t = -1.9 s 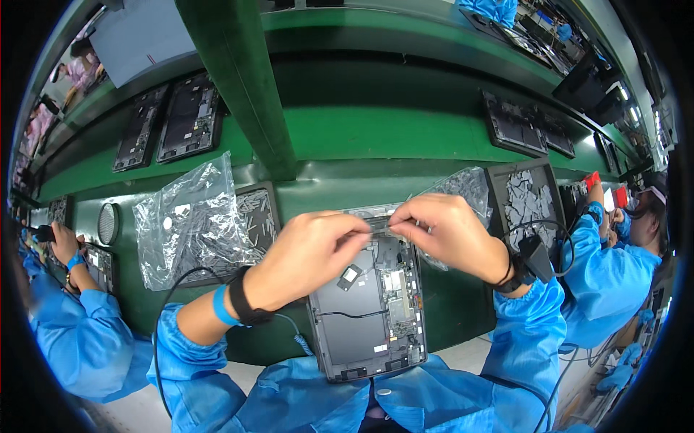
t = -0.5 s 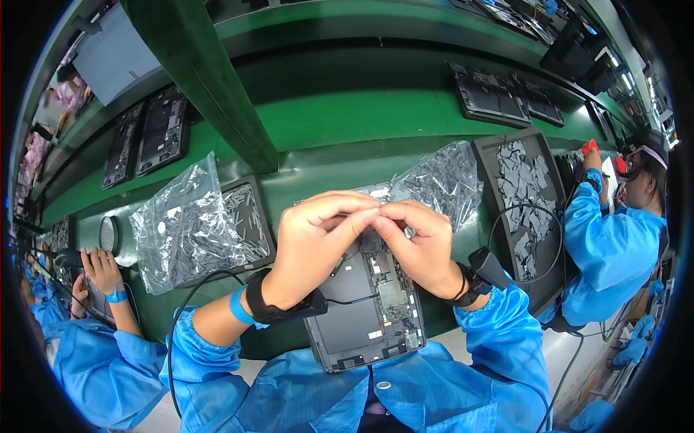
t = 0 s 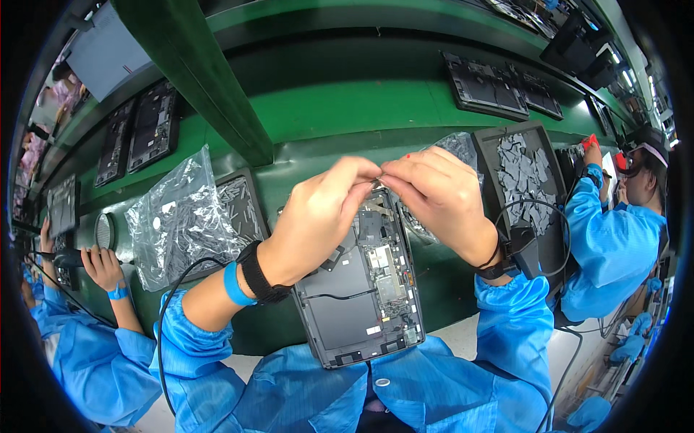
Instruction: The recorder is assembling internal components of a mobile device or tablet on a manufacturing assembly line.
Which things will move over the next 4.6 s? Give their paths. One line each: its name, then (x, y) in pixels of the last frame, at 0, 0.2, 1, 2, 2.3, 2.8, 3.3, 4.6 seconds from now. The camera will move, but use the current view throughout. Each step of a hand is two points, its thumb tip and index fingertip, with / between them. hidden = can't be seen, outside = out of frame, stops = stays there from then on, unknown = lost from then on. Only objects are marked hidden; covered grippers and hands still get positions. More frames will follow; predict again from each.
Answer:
small gray plastic strip: (378, 179) (376, 181) (367, 192) hidden hidden hidden hidden hidden
left hand: (366, 186)/(371, 170) (365, 185)/(362, 165) (356, 201)/(350, 197) (355, 199)/(348, 198) (349, 202)/(348, 198) (353, 203)/(350, 199) (357, 202)/(349, 200) (285, 276)/(281, 240)
right hand: (387, 180)/(390, 166) (386, 190)/(386, 178) (384, 205)/(382, 194) (383, 199)/(383, 191) (388, 245)/(376, 220) (399, 234)/(385, 211) (396, 238)/(381, 212) (409, 244)/(386, 211)

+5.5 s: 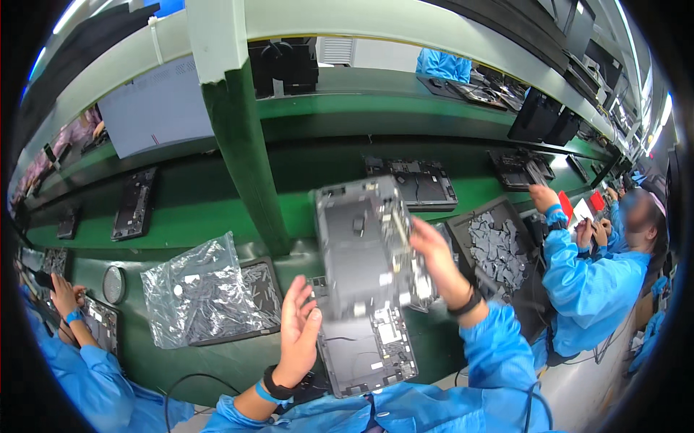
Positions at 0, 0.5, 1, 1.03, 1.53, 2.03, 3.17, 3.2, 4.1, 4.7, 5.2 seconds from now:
open tablet chassis: (364, 247) (309, 176) (310, 183) stops
open tablet chassis: (418, 184) (418, 184) (392, 184) (393, 184) (399, 244) (349, 335) (352, 341) stops
small gray plastic strip: hidden hidden hidden hidden hidden hidden hidden hidden hidden (318, 301) (336, 301)
left hand: (317, 313)/(299, 279) (307, 311)/(302, 288) (321, 309)/(318, 293) (322, 309)/(318, 292) (345, 243)/(353, 232) (290, 312)/(304, 313) (369, 300)/(371, 282) (370, 305)/(370, 289) (261, 307)/(257, 301) (306, 309)/(308, 301) (326, 309)/(329, 301)
right hand: (408, 235)/(405, 215) (341, 162)/(340, 158) (423, 184)/(429, 187) (421, 182)/(425, 186) (433, 270)/(438, 247) (416, 287)/(413, 284) (407, 292)/(407, 288) (407, 293)/(407, 289) (384, 275)/(382, 271) (381, 281)/(378, 269) (380, 281)/(377, 269)

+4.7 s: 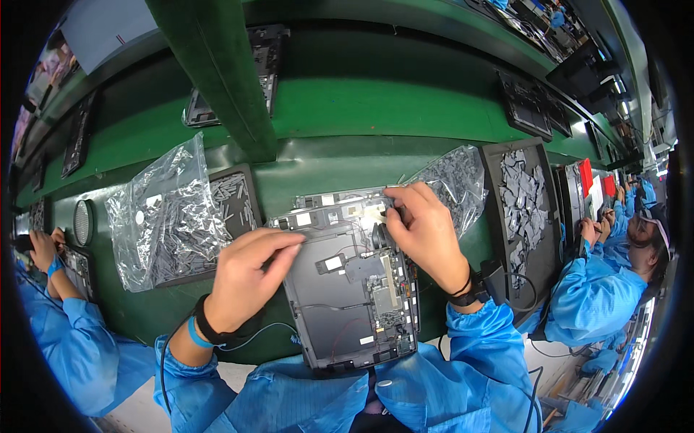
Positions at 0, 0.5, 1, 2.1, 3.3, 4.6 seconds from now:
small gray plastic strip: (308, 237) (332, 236) (329, 237) (360, 250) (367, 201) hidden
left hand: (290, 248)/(294, 236) (318, 246)/(321, 236) (317, 246)/(319, 230) (349, 262)/(351, 228) (350, 205)/(347, 203) (336, 243)/(340, 230)
right hand: (392, 212)/(390, 194) (391, 211)/(389, 195) (396, 210)/(390, 196) (373, 251)/(362, 242) (389, 217)/(384, 206) (382, 271)/(375, 251)

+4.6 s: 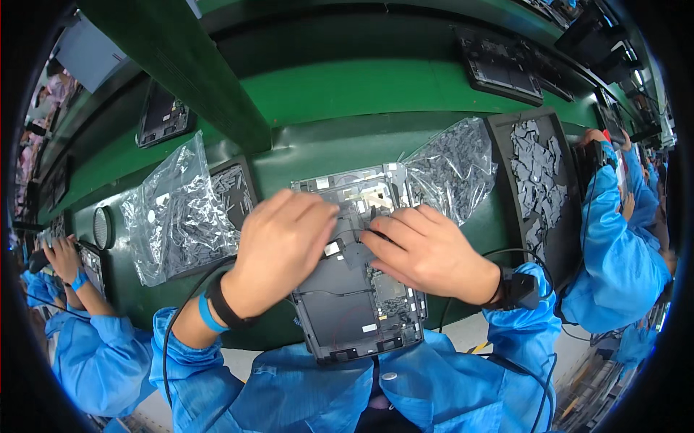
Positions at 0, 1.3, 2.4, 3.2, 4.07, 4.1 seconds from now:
open tablet chassis: (356, 274) (356, 274) (340, 271) (339, 44) (328, 50) (328, 50)
left hand: (330, 228)/(332, 214) (352, 187)/(355, 181) (293, 288)/(292, 264) (292, 231)/(287, 197) (342, 154)/(347, 137) (347, 144)/(353, 131)
right hand: (383, 255)/(372, 234) (391, 224)/(379, 205) (401, 285)/(413, 244) (380, 44)/(377, 39) (516, 87)/(510, 82) (514, 97)/(509, 90)

